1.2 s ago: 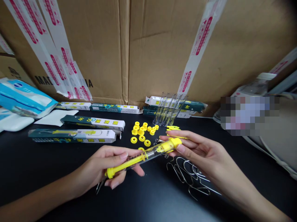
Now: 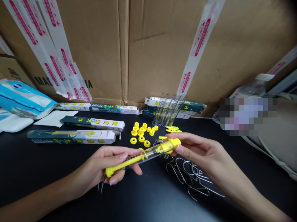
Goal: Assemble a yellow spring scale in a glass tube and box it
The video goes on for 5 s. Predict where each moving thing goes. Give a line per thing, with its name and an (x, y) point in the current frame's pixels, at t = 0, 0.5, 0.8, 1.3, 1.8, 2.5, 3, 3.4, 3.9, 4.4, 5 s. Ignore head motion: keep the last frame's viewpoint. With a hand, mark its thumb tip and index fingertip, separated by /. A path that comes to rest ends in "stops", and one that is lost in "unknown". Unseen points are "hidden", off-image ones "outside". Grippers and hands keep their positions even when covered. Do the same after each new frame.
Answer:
yellow spring scale in clear tube: (143, 157) (143, 159) (144, 160) (142, 159) (138, 159) (147, 143) (141, 145) (139, 146) (139, 148) stops
left hand: (133, 154)/(144, 152) (134, 161)/(145, 155) (136, 164)/(145, 155) (134, 155)/(144, 153) (128, 149)/(139, 157) (121, 141)/(135, 137) (123, 139)/(137, 139) (126, 147)/(136, 139) (129, 149)/(137, 141) stops
right hand: (172, 146)/(166, 136) (169, 149)/(165, 138) (170, 149)/(166, 141) (168, 150)/(163, 143) (169, 154)/(170, 147) (172, 143)/(168, 132) (168, 147)/(165, 138) (171, 146)/(167, 139) (170, 147)/(168, 141) (172, 148)/(168, 143) (172, 149)/(169, 144)

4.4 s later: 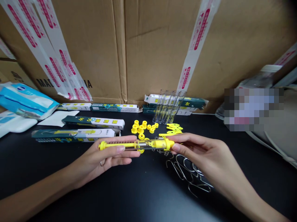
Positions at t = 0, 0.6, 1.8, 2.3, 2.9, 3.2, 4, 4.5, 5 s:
yellow spring scale in clear tube: (136, 146) (137, 145) (139, 147) (141, 159) (139, 163) (134, 166) (128, 157) (128, 160) (128, 160)
left hand: (128, 146)/(135, 138) (127, 147)/(134, 138) (128, 152)/(139, 142) (133, 168)/(145, 153) (134, 175)/(146, 156) (138, 169)/(145, 161) (99, 131)/(106, 166) (106, 134)/(107, 168) (111, 142)/(106, 166)
right hand: (170, 145)/(166, 139) (170, 145)/(168, 141) (172, 140)/(167, 135) (173, 138)/(168, 134) (169, 143)/(163, 138) (163, 152)/(159, 145) (162, 153)/(160, 144) (164, 154)/(161, 153) (165, 150)/(165, 160)

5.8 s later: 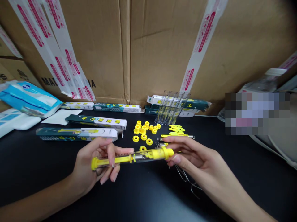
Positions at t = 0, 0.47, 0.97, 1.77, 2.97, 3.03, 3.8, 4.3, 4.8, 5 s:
yellow spring scale in clear tube: (132, 158) (140, 160) (139, 165) (138, 169) (134, 178) (133, 178) (133, 167) stops
U-shaped metal hanger loop: hidden hidden hidden hidden hidden hidden (198, 167) (196, 166) (196, 151) (195, 145)
left hand: (114, 140)/(108, 165) (137, 155)/(142, 150) (142, 171)/(146, 158) (140, 175)/(143, 163) (144, 193)/(146, 148) (147, 191)/(147, 146) (153, 167)/(154, 140) (156, 158)/(154, 139) stops
right hand: (166, 154)/(162, 144) (168, 154)/(165, 143) (166, 158)/(164, 147) (165, 162)/(164, 151) (161, 164)/(159, 153) (161, 165)/(159, 154) (180, 165)/(179, 163) (192, 163)/(191, 162) unknown

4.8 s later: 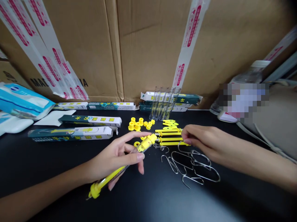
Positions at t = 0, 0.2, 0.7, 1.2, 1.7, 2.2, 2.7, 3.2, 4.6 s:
U-shaped metal hanger loop: (186, 144) (186, 138) (189, 146) (191, 147) (190, 145) (188, 140) (182, 134) (174, 158) (169, 154)
left hand: (148, 152)/(149, 136) (149, 152)/(149, 136) (150, 154)/(149, 137) (150, 154)/(149, 137) (150, 156)/(151, 138) (150, 157)/(150, 139) (150, 157)/(150, 138) (147, 159)/(150, 142) (145, 158)/(150, 144)

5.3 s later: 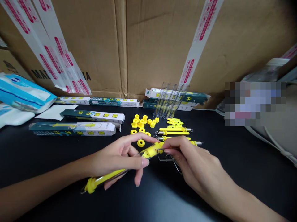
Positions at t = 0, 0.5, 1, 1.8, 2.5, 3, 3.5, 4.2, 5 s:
yellow spring scale in clear tube: (129, 165) (129, 165) (129, 165) (129, 164) (127, 165) (129, 163) (129, 161) stops
U-shaped metal hanger loop: (171, 155) (171, 153) (171, 153) (166, 154) (165, 154) (165, 145) (171, 154) (174, 145) (174, 139)
left hand: (152, 160)/(156, 145) (154, 162)/(157, 145) (154, 166)/(158, 145) (153, 161)/(157, 144) (154, 159)/(156, 144) (154, 156)/(154, 141) (153, 155)/(154, 140) (149, 152)/(153, 139) (146, 153)/(153, 140)
right hand: (171, 150)/(164, 152) (173, 145)/(166, 149) (175, 146)/(167, 150) (172, 155)/(160, 159) (173, 155)/(156, 155) (159, 144)/(156, 141) (168, 141)/(172, 155) (167, 143)/(167, 148) (163, 140)/(163, 139)

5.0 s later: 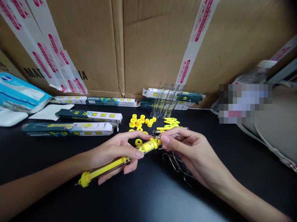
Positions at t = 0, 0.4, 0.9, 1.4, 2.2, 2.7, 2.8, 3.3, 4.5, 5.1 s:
yellow spring scale in clear tube: (125, 160) (125, 161) (125, 168) (125, 168) (126, 164) (127, 162) (127, 162) (127, 163) (125, 164) (124, 162)
U-shaped metal hanger loop: (171, 138) (173, 148) (171, 155) (170, 155) (172, 151) (169, 152) (166, 155) (165, 156) (167, 149) (162, 151)
left hand: (144, 152)/(150, 139) (146, 155)/(152, 141) (151, 166)/(155, 148) (151, 165)/(154, 147) (149, 161)/(152, 140) (149, 159)/(152, 137) (150, 159)/(151, 137) (149, 162)/(152, 138) (149, 158)/(151, 137) (149, 156)/(153, 140)
right hand: (160, 139)/(160, 138) (158, 141)/(160, 144) (164, 143)/(160, 147) (165, 143)/(161, 148) (158, 142)/(157, 139) (156, 144)/(153, 139) (154, 147)/(149, 140) (149, 156)/(152, 150) (160, 142)/(160, 148) (159, 143)/(156, 150)

